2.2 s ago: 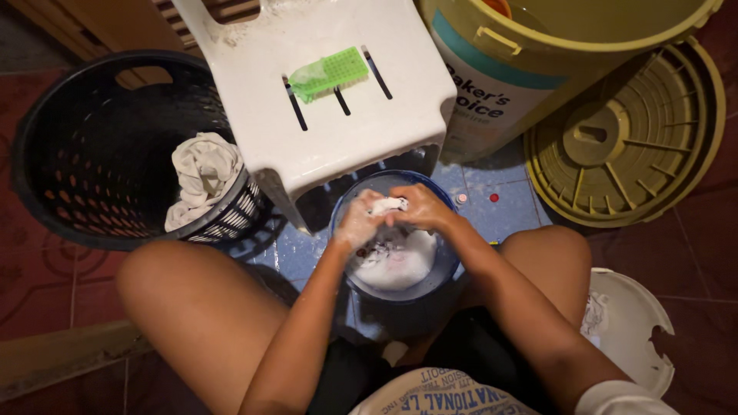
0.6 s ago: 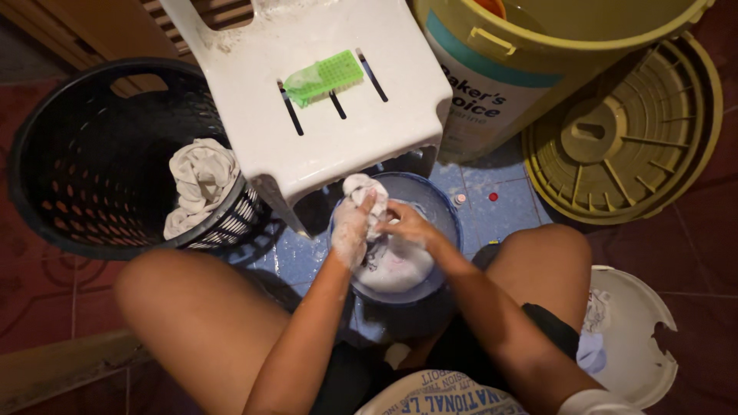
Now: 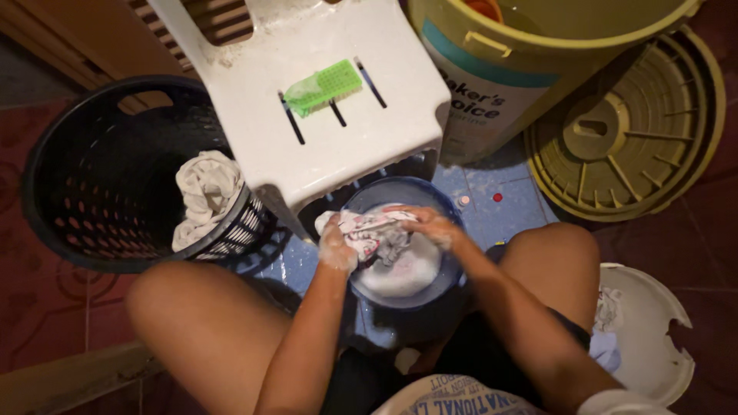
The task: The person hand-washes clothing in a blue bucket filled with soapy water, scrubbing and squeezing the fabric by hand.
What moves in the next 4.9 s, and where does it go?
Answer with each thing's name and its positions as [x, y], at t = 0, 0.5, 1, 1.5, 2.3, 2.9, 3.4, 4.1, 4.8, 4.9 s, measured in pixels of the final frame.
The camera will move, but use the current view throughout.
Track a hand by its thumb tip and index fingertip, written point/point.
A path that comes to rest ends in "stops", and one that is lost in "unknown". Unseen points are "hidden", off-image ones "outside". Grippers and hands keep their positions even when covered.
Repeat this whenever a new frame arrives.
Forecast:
white garment with pink print: [374, 233] [373, 240] [401, 239] [387, 234] [395, 226] [384, 231] [383, 241] [383, 223] [408, 226] [413, 226]
left hand: [341, 209]/[351, 207] [388, 229]/[382, 215] [411, 235]/[389, 209] [354, 199]/[371, 206] [365, 199]/[375, 210] [358, 208]/[370, 212] [373, 208]/[383, 212] [348, 196]/[360, 199] [377, 209]/[392, 211] [379, 209]/[393, 211]
right hand: [399, 227]/[398, 226] [357, 224]/[363, 232] [392, 211]/[399, 217] [387, 234]/[385, 221] [399, 200]/[409, 183] [352, 244]/[356, 215] [374, 222]/[383, 194] [405, 220]/[403, 205] [360, 231]/[358, 211] [363, 230]/[363, 211]

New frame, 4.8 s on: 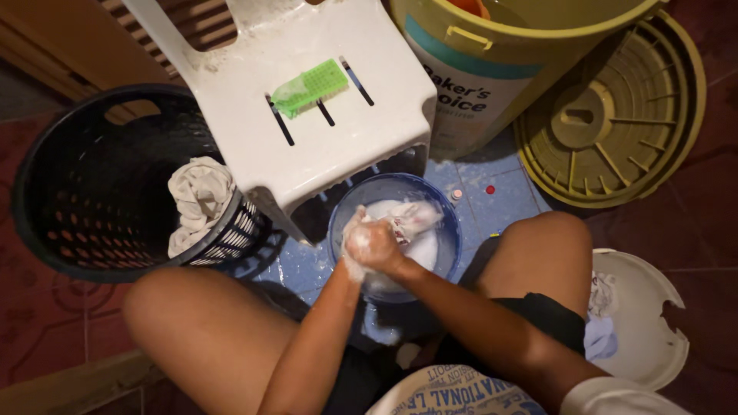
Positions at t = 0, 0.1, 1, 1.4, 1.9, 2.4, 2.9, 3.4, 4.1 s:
white garment with pink print: [404, 222] [408, 223] [374, 220] [389, 251] [384, 228] [390, 216] [375, 240] [389, 231] [370, 225]
left hand: [373, 208]/[388, 209] [374, 208]/[388, 209] [336, 200]/[355, 199] [374, 215]/[385, 216] [384, 210]/[385, 208] [357, 211]/[361, 210] [367, 210]/[382, 209] [389, 220]/[398, 220] [343, 201]/[363, 204]
right hand: [356, 230]/[354, 211] [360, 229]/[358, 211] [397, 217]/[398, 211] [357, 213]/[361, 205] [397, 211]/[392, 203] [401, 204]/[402, 190] [344, 236]/[345, 216] [385, 188]/[391, 185] [369, 237]/[364, 211]

